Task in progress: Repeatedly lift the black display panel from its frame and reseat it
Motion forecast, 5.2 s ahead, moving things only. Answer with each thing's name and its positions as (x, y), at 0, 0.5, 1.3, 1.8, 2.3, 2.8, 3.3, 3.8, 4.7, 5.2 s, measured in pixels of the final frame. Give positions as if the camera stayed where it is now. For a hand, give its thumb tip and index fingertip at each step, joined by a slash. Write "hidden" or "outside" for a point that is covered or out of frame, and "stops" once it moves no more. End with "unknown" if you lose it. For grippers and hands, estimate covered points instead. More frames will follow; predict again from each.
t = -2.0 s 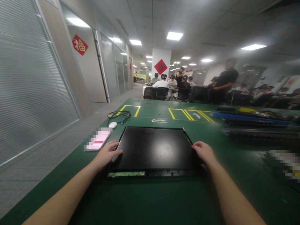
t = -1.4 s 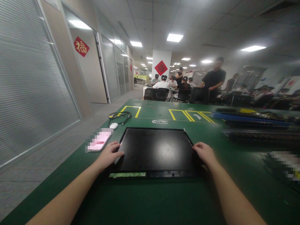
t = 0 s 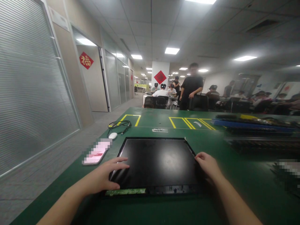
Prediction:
left hand: (116, 187)/(129, 168) (116, 185)/(129, 170) (121, 165)/(121, 159) (116, 163)/(121, 160) (115, 162)/(121, 158) (115, 163)/(121, 157) (115, 163)/(118, 158) (117, 160)/(121, 154) (120, 156)/(119, 148) (120, 154)/(119, 148)

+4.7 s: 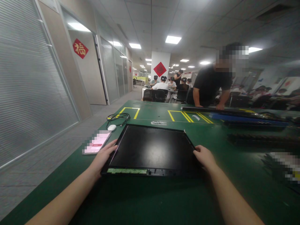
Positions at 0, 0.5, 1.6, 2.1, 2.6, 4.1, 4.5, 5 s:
black display panel: (154, 147) (154, 146) (154, 147) (154, 147) (154, 146) (164, 142) (191, 134) (215, 138)
left hand: (118, 147)/(118, 139) (119, 145)/(118, 139) (121, 144)/(124, 142) (124, 149)/(125, 143) (124, 147)/(125, 139) (122, 147)/(123, 144) (126, 152)/(126, 146) (127, 160)/(129, 153)
right hand: (195, 151)/(193, 150) (195, 151)/(193, 150) (194, 152)/(192, 150) (194, 151)/(192, 149) (194, 151)/(192, 145) (205, 139)/(200, 142) (218, 142)/(211, 136) (223, 144)/(225, 143)

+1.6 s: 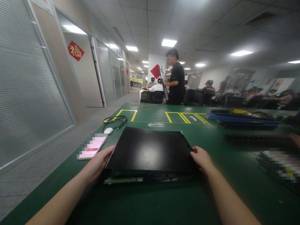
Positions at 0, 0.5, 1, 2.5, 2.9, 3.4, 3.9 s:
black display panel: (152, 149) (152, 149) (152, 148) (161, 145) (188, 135) (211, 138) (207, 138)
left hand: (117, 148)/(121, 145) (121, 153)/(122, 146) (121, 151)/(122, 142) (118, 150)/(120, 147) (123, 156)/(123, 149) (124, 164)/(127, 157) (122, 165)/(126, 158)
right hand: (192, 153)/(190, 151) (192, 153)/(190, 150) (191, 152)/(190, 146) (202, 140)/(197, 143) (214, 142)/(207, 137) (219, 145)/(221, 143) (213, 147)/(218, 147)

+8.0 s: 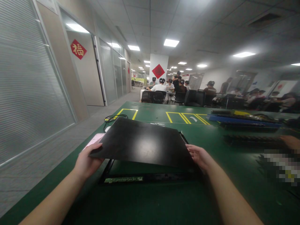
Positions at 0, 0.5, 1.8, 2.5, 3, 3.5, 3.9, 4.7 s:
black display panel: (146, 142) (150, 143) (151, 146) stops
left hand: (104, 145)/(107, 137) (112, 148)/(115, 138) (118, 150)/(120, 141) (120, 150)/(123, 143) (120, 151)/(123, 143) stops
right hand: (187, 150)/(185, 146) (190, 148)/(190, 142) (194, 146)/(193, 146) (194, 148)/(193, 147) (193, 149)/(193, 148) (194, 150)/(193, 149) (194, 150)/(192, 149) (194, 150)/(192, 151)

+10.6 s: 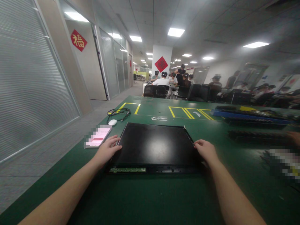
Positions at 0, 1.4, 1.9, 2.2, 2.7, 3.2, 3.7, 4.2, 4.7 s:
left hand: (122, 145)/(123, 140) (127, 155)/(126, 141) (122, 165)/(129, 148) (121, 166)/(130, 149) (122, 165)/(130, 153) (122, 165)/(130, 155) (127, 160)/(129, 149) (119, 148)/(123, 145) (116, 150)/(123, 144)

